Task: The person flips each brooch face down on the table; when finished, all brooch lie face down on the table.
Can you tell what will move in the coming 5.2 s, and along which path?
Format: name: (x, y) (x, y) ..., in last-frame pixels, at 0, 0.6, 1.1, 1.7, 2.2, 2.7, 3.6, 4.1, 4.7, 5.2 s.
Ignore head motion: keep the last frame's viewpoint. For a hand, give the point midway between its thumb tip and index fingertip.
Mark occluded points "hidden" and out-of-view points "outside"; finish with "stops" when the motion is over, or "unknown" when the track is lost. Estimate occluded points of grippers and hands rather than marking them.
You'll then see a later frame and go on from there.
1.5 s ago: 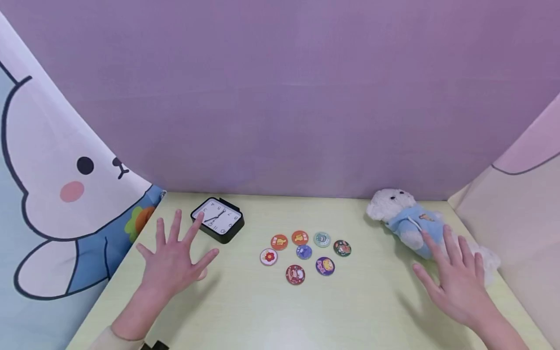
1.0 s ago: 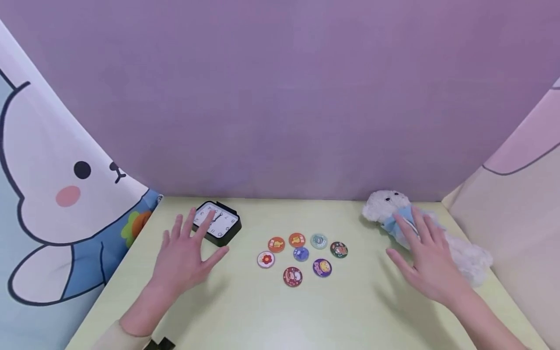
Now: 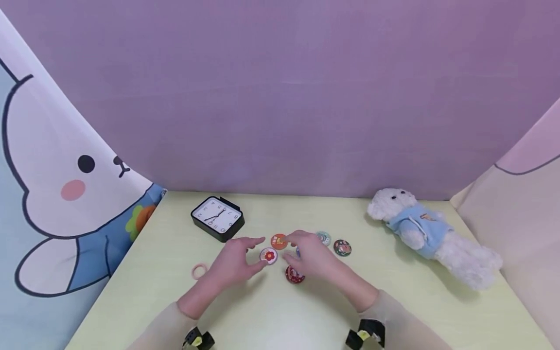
white brooch with red flower: (269, 256) (268, 257) (272, 257) (271, 243) (271, 249) (272, 257) stops
left hand: (264, 250) (265, 256) (270, 252) (268, 245) (267, 252) (269, 260) (270, 262) (283, 271) (291, 281) (295, 274)
right hand: (280, 249) (272, 261) (272, 262) (272, 244) (272, 250) (271, 259) (275, 260) (295, 263) (296, 279) (296, 275)

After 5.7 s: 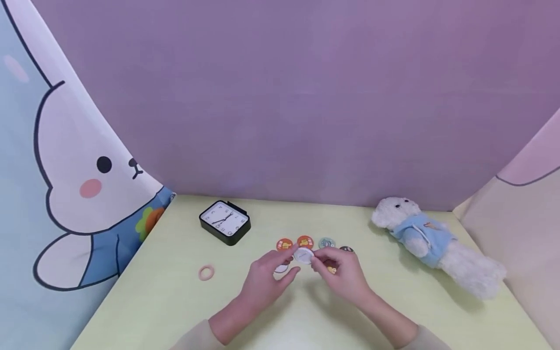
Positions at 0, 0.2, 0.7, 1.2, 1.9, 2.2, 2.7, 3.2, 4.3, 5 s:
dark red patterned brooch: (304, 256) (303, 255) (306, 266) (301, 277) (301, 280) stops
orange brooch with yellow figure: (284, 245) (284, 245) (284, 245) (284, 245) (284, 245) (284, 245) (285, 245) (283, 244) (290, 223) (286, 232)
left hand: (297, 260) (296, 259) (301, 270) (298, 280) (298, 283) (288, 266) (275, 245) (277, 242) (284, 227) (280, 234)
right hand: (309, 261) (307, 257) (307, 269) (301, 279) (301, 283) (303, 266) (288, 247) (281, 247) (292, 225) (287, 235)

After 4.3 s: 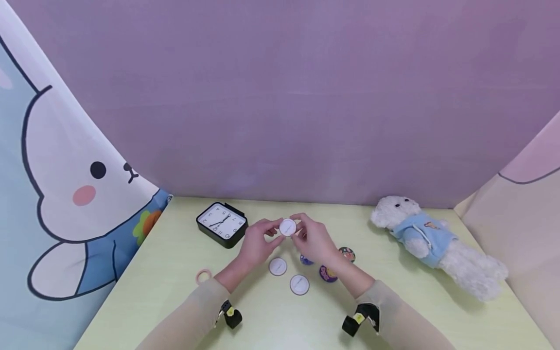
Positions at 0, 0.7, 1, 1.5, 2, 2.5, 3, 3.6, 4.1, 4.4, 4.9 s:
orange brooch with yellow figure: (288, 227) (283, 236) (283, 240) (281, 246) stops
orange brooch with yellow figure: (304, 244) (304, 244) (304, 244) (304, 244) (304, 244) (304, 244) (301, 229) (302, 216) (302, 215) (303, 217) (303, 223)
left hand: (282, 229) (278, 237) (278, 243) (276, 246) (289, 241) (299, 245) (297, 227) (297, 215) (298, 216) (299, 218) (299, 225)
right hand: (290, 228) (285, 237) (283, 242) (282, 246) (303, 238) (307, 246) (304, 234) (305, 221) (307, 217) (307, 216) (306, 225)

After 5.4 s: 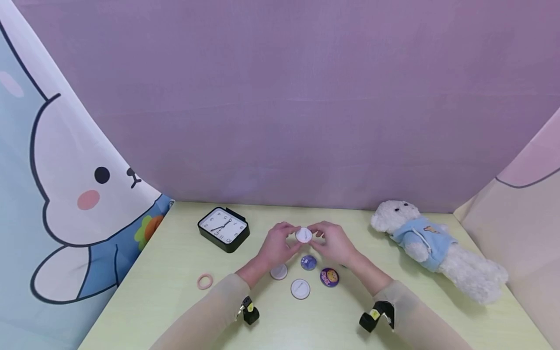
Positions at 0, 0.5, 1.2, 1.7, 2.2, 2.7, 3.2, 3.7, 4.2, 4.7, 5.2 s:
small blue brooch: (308, 262) (308, 262) (308, 262) (308, 262) (308, 263) (309, 260) (310, 259) (310, 250) (307, 255) (304, 260) (299, 262)
left hand: (300, 236) (299, 243) (298, 243) (302, 261) (301, 265) (305, 260) (305, 258) (306, 252) (304, 257) (301, 261) (297, 264)
right hand: (306, 237) (304, 243) (306, 245) (310, 260) (311, 267) (309, 263) (308, 262) (311, 248) (308, 257) (304, 262) (300, 263)

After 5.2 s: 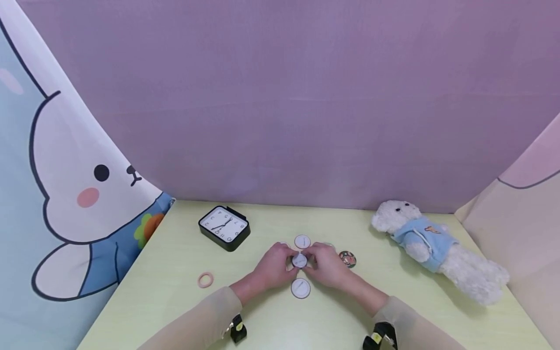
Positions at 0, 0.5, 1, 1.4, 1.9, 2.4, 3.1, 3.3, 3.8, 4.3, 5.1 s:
purple brooch with yellow figure: (328, 278) (328, 278) (329, 277) (329, 275) (332, 257) (329, 255) (325, 267) (325, 269) (323, 276) (322, 282) (322, 282)
left hand: (297, 263) (307, 265) (325, 279) (327, 276) (326, 256) (326, 256) (323, 268) (324, 271) (321, 281) (318, 285) (322, 255)
right hand: (301, 263) (321, 256) (336, 278) (332, 279) (334, 263) (334, 256) (328, 268) (326, 270) (323, 277) (323, 284) (329, 250)

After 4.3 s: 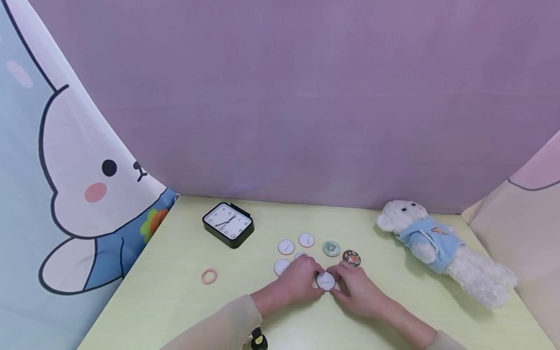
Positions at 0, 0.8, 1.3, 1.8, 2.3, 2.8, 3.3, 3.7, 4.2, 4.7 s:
pale green brooch: (331, 248) (332, 248) (332, 247) (333, 235) (331, 237) (329, 244) (326, 256) (323, 258) (325, 257) hidden
left hand: (322, 284) (326, 254) (326, 247) (326, 238) (330, 240) (327, 247) (323, 257) (322, 260) (330, 256) (344, 260)
right hand: (327, 283) (333, 249) (333, 250) (335, 240) (335, 239) (334, 243) (328, 257) (327, 259) (344, 251) (355, 262)

